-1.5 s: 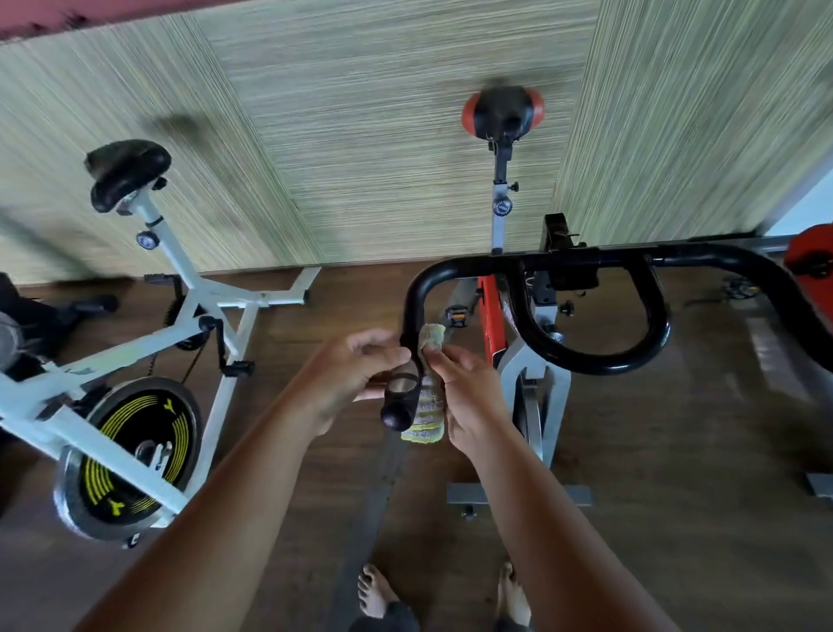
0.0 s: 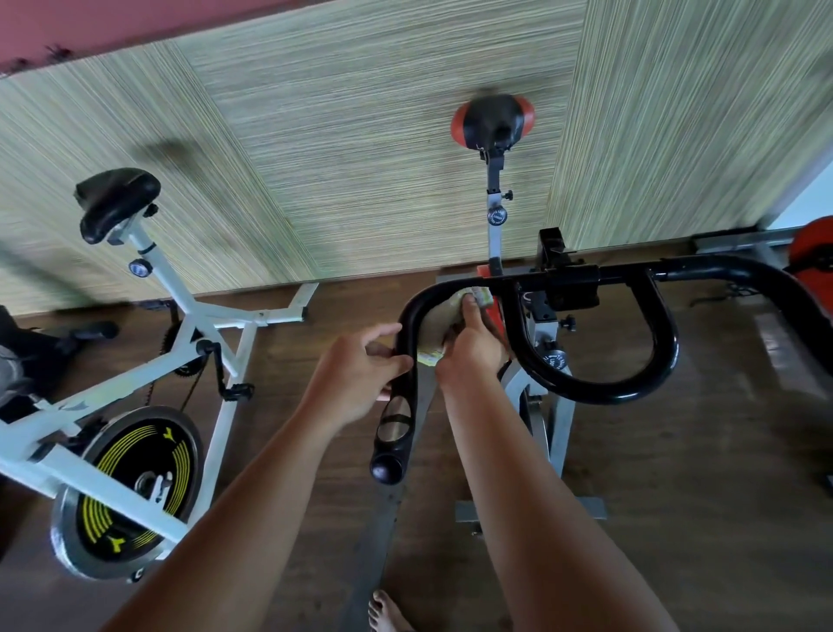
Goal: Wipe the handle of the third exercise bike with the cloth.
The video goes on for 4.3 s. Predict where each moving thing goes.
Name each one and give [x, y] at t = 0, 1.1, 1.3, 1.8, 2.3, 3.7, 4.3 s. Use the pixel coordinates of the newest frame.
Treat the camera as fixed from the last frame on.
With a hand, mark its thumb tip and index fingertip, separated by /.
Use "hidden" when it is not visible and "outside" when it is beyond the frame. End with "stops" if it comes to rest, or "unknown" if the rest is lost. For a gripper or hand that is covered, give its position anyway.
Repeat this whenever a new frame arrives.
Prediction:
gray and yellow striped cloth: [444, 321] [423, 359] [425, 396] [420, 457] [403, 492] [370, 525] [384, 465]
left hand: [412, 359]/[405, 320] [398, 379]/[402, 356] [390, 395]/[400, 391] [373, 419]/[396, 410] [368, 422]/[388, 427] [354, 456]/[378, 449] [372, 412]/[386, 402]
right hand: [459, 296]/[462, 300] [416, 339]/[408, 333] [419, 369]/[412, 361] [424, 417]/[413, 402] [414, 444]/[414, 420] [411, 449]/[400, 445] [407, 405]/[402, 410]

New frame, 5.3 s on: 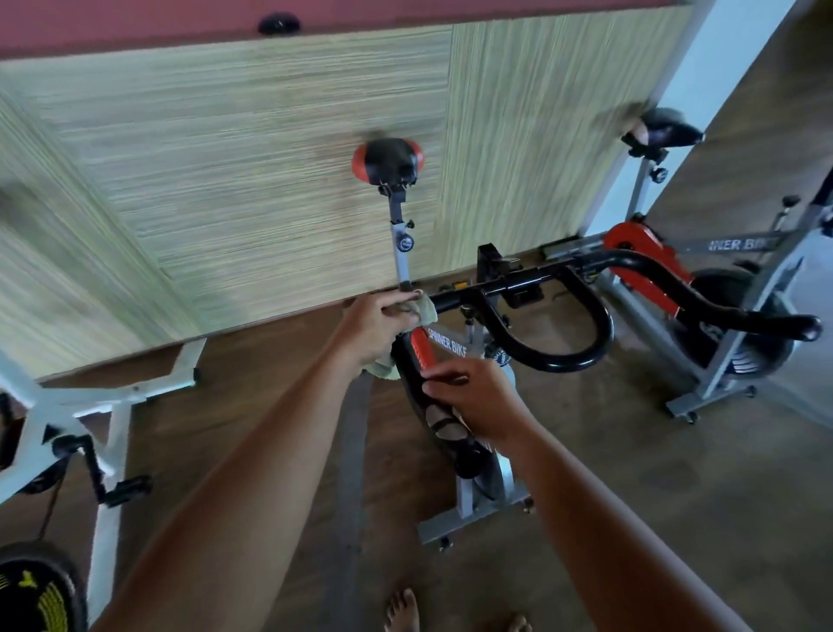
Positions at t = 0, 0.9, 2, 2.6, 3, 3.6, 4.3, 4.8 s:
gray and yellow striped cloth: [406, 322] [406, 326] [690, 432] [769, 358] [737, 305] [754, 302] [717, 293] [711, 285]
left hand: [419, 320]/[420, 298] [417, 336]/[409, 307] [740, 405]/[727, 368] [801, 328]/[794, 297] [751, 300]/[742, 293] [745, 300]/[752, 297] [709, 295]/[703, 280] [699, 282]/[699, 266]
right hand: [424, 388]/[421, 375] [425, 389]/[423, 376] [819, 444]/outside outside [818, 328]/outside [817, 329]/[825, 320] [813, 326]/[826, 321] [816, 312]/[819, 323]

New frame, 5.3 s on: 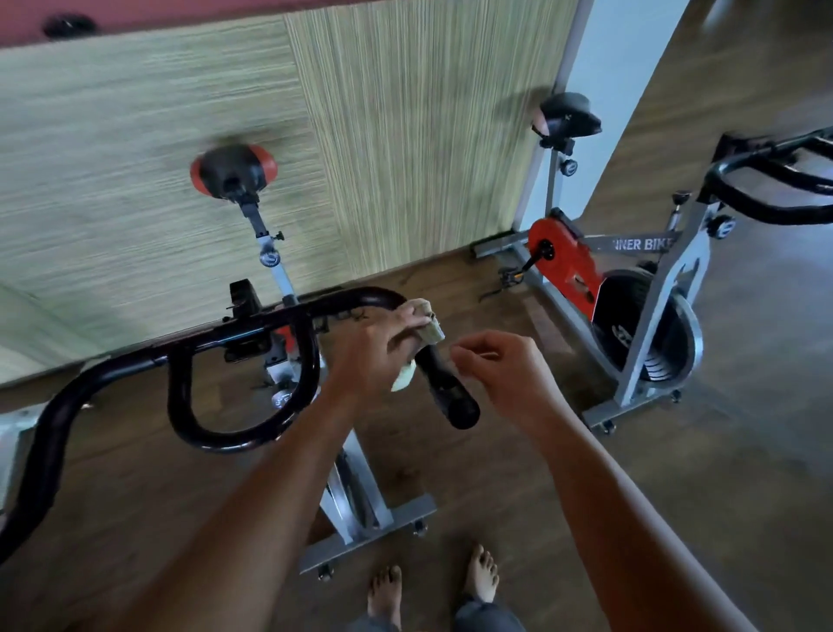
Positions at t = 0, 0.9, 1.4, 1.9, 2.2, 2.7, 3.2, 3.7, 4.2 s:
gray and yellow striped cloth: [423, 331] [348, 291] [357, 309] [368, 308] [345, 319] [382, 285] [407, 295] [424, 313] [453, 352]
left hand: [416, 338]/[424, 316] [344, 293]/[342, 284] [361, 297]/[354, 276] [377, 304]/[373, 280] [352, 301]/[347, 277] [367, 281]/[371, 274] [394, 300]/[405, 286] [409, 313]/[421, 298] [439, 345]/[454, 337]
right hand: [453, 352]/[451, 354] [422, 330]/[417, 322] [422, 331]/[416, 322] [424, 334]/[419, 324] [425, 333]/[419, 324] [434, 350]/[434, 341] [433, 354]/[432, 342] [433, 355]/[433, 343] [466, 371]/[458, 379]

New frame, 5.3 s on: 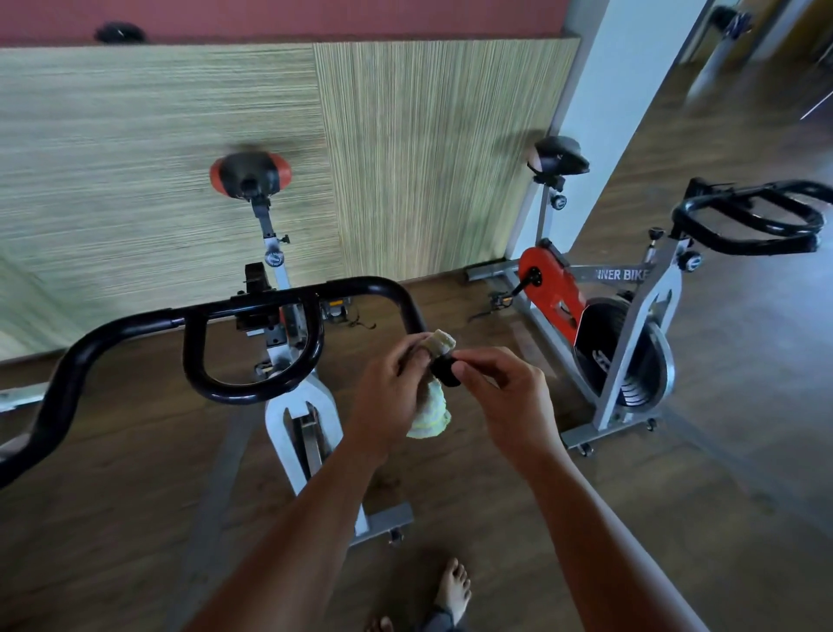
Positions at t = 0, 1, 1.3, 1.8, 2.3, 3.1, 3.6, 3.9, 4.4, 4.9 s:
gray and yellow striped cloth: [429, 394] [435, 400] [447, 403] [466, 418] [477, 396] [485, 425] [499, 402] [499, 398] [464, 395] [456, 390]
left hand: [425, 347]/[442, 338] [435, 356]/[457, 339] [428, 350]/[446, 340] [454, 368]/[459, 344] [478, 390]/[468, 366] [459, 406]/[451, 399] [482, 392]/[469, 397] [481, 401]/[480, 394] [454, 386]/[458, 393] [458, 383]/[460, 391]
right hand: [458, 369]/[455, 357] [463, 372]/[458, 365] [462, 369]/[462, 361] [482, 376]/[473, 366] [484, 355]/[470, 349] [463, 360]/[445, 348] [457, 358]/[444, 352] [455, 357]/[444, 351] [447, 346]/[449, 352] [435, 341]/[429, 346]

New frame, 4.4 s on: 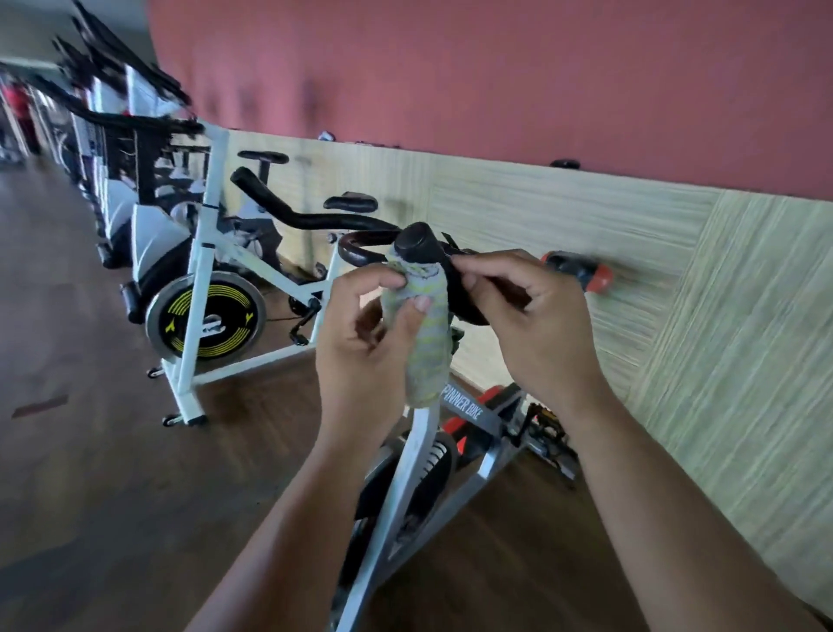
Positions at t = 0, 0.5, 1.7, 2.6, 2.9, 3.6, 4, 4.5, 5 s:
gray and yellow striped cloth: [424, 328] [415, 297] [454, 357] [525, 356] [512, 374] [508, 309] [523, 316] [526, 310] [539, 349]
left hand: [424, 303]/[407, 289] [421, 284]/[403, 270] [457, 333]/[445, 329] [520, 329]/[496, 306] [507, 343]/[497, 329] [484, 294]/[496, 293] [494, 303]/[499, 292] [504, 291]/[518, 286] [517, 330]/[543, 318]
right hand: [471, 278]/[453, 258] [484, 299]/[470, 291] [489, 312]/[474, 301] [519, 303]/[508, 303] [558, 322]/[550, 321] [532, 308]/[525, 304] [535, 306]/[528, 301] [531, 305]/[525, 301] [546, 326]/[539, 331]

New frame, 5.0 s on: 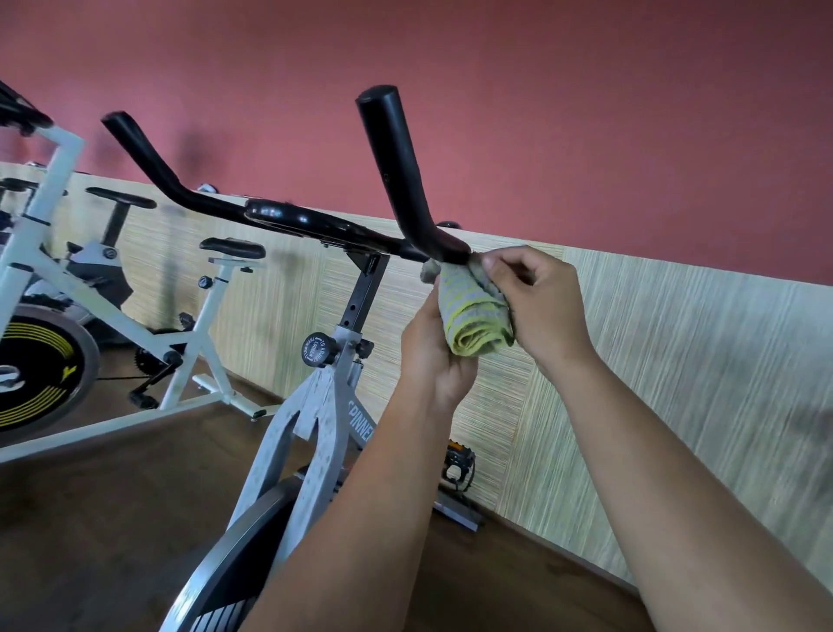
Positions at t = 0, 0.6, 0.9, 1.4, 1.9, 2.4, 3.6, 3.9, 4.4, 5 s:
gray and yellow striped cloth: [471, 306] [445, 344] [463, 303] [458, 290] [458, 274] [437, 272] [396, 170] [398, 182] [411, 220] [421, 265]
left hand: [451, 281]/[472, 279] [431, 304]/[444, 294] [423, 253]/[420, 228] [432, 234]/[427, 223] [428, 234]/[426, 222] [383, 208]/[392, 197] [395, 154]/[385, 158] [391, 147]/[355, 123] [388, 183]/[363, 135] [413, 240]/[399, 198]
right hand: [487, 257]/[480, 262] [459, 319]/[460, 307] [484, 287]/[475, 283] [473, 264]/[473, 247] [461, 272]/[455, 237] [439, 261]/[439, 226] [428, 201]/[408, 168] [463, 190]/[444, 176] [426, 190]/[415, 176] [443, 236]/[431, 219]

